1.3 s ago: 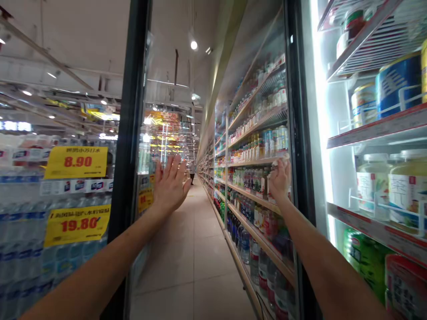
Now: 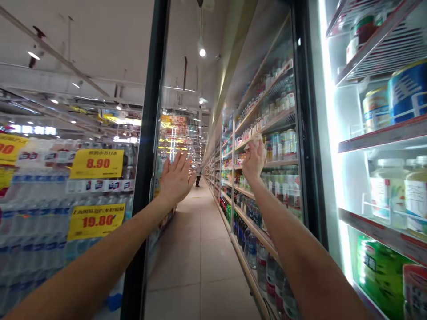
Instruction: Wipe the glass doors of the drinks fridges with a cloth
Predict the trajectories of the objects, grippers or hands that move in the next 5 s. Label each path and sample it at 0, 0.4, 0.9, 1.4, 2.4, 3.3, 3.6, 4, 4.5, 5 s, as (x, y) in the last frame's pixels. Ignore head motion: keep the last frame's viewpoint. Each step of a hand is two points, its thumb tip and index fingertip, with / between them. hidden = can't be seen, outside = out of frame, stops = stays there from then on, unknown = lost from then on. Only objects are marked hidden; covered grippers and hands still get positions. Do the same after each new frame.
small whitish cloth: (256, 142) (233, 139) (164, 162) (175, 171) (226, 199) (302, 205) (294, 215) (297, 231) (266, 247) (274, 277)
left hand: (195, 174)/(193, 158) (179, 167)/(177, 147) (156, 166)/(149, 146) (156, 171)/(150, 150) (217, 201)/(217, 182) (253, 237)/(256, 220) (255, 245)/(259, 228) (248, 260)/(252, 243) (243, 280)/(247, 261) (229, 310)/(237, 289)
right hand: (246, 155)/(245, 144) (226, 150)/(223, 138) (171, 170)/(161, 165) (180, 181)/(170, 176) (237, 205)/(227, 202) (296, 219)/(296, 207) (282, 231)/(279, 218) (286, 246)/(287, 231) (267, 266)/(264, 249) (267, 294)/(269, 275)

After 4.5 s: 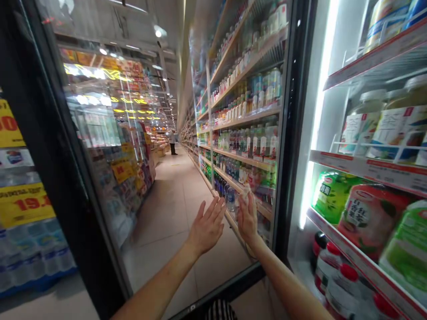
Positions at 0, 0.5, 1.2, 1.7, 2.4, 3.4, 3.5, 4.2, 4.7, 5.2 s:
small whitish cloth: (245, 194) (251, 215) (204, 241) (178, 243) (119, 264) (131, 228) (142, 216) (181, 205) (208, 173) (223, 172)
left hand: (223, 224)/(227, 208) (211, 248)/(218, 231) (175, 275)/(182, 254) (140, 296)/(145, 270) (102, 285)/(83, 267) (112, 239)/(82, 221) (118, 236)/(92, 217) (154, 214)/(141, 193) (168, 210)/(157, 191) (184, 201)/(179, 180)
right hand: (245, 208)/(243, 195) (244, 228)/(246, 215) (204, 255)/(196, 243) (179, 258)/(166, 251) (128, 277)/(111, 273) (140, 235)/(123, 232) (150, 223)/(133, 218) (186, 211)/(173, 206) (207, 197)/(200, 186) (221, 189)/(214, 176)

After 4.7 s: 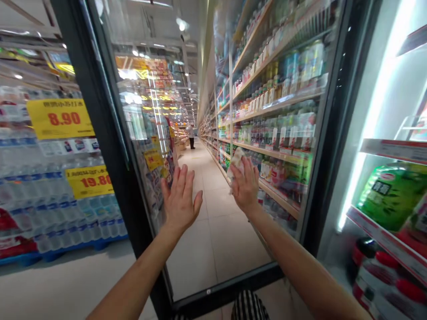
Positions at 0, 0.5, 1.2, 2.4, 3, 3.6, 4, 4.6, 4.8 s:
small whitish cloth: (238, 161) (253, 161) (276, 162) (302, 147) (307, 130) (284, 113) (241, 114) (186, 120) (183, 113)
left hand: (200, 193)/(193, 173) (214, 187)/(212, 165) (228, 184)/(229, 164) (232, 183)/(233, 163) (219, 167)/(219, 144) (200, 160)/(195, 134) (184, 158)/(175, 131) (143, 141)/(117, 101) (129, 149)/(104, 114)
right hand: (236, 186)/(230, 174) (250, 179)/(245, 165) (270, 174)/(269, 160) (294, 156)/(295, 144) (292, 144)/(292, 129) (276, 132)/(275, 116) (243, 132)/(237, 116) (193, 138)/(175, 125) (187, 133)/(173, 117)

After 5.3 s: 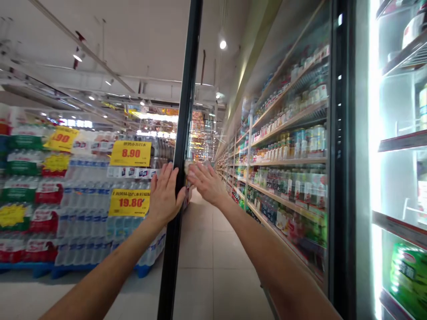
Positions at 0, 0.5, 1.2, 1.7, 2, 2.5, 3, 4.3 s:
small whitish cloth: (191, 170) (234, 142) (274, 145) (282, 156) (319, 160) (323, 166) (274, 163) (223, 157)
left hand: (184, 186)/(178, 166) (196, 172)/(193, 152) (222, 170)/(221, 152) (237, 170)/(238, 153) (238, 171)/(240, 155) (242, 174)/(244, 159) (264, 183)/(268, 167) (230, 167)/(229, 150)
right hand: (198, 179)/(189, 173) (226, 157)/(222, 146) (267, 161)/(265, 149) (280, 168)/(275, 157) (309, 170)/(310, 159) (315, 173)/(316, 163) (280, 166)/(282, 151) (271, 204)/(284, 191)

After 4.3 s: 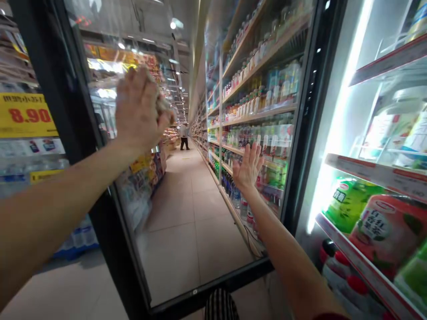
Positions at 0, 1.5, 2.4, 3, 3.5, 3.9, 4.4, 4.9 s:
small whitish cloth: (152, 96) (151, 134) (196, 185) (193, 206) (185, 158) (203, 157) (210, 191) (198, 142)
left hand: (170, 116)/(161, 84) (167, 160)/(169, 139) (191, 194)/(203, 182) (185, 222)/(199, 214) (188, 179)/(193, 164) (205, 174)/(212, 160) (206, 197)/(217, 193) (202, 159)/(209, 144)
right hand: (234, 161)/(248, 144) (235, 164)/(245, 148) (235, 164)/(244, 148) (236, 165)/(244, 149) (225, 176)/(229, 159) (219, 180)/(223, 162) (231, 178)/(236, 162) (232, 178)/(236, 162)

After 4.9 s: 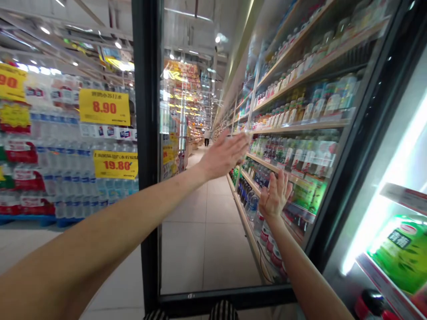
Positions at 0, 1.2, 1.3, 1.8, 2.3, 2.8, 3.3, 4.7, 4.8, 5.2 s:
small whitish cloth: (241, 147) (207, 158) (193, 141) (219, 173) (243, 179) (246, 152) (236, 143) (215, 156) (204, 120) (210, 104)
left hand: (242, 164)/(251, 150) (208, 174)/(218, 163) (196, 156)/(200, 141) (215, 184)/(227, 177) (237, 186)/(250, 181) (243, 172)/(253, 160) (235, 168)/(243, 155) (211, 172)/(221, 163) (207, 139)/(215, 126) (212, 120)/(219, 107)

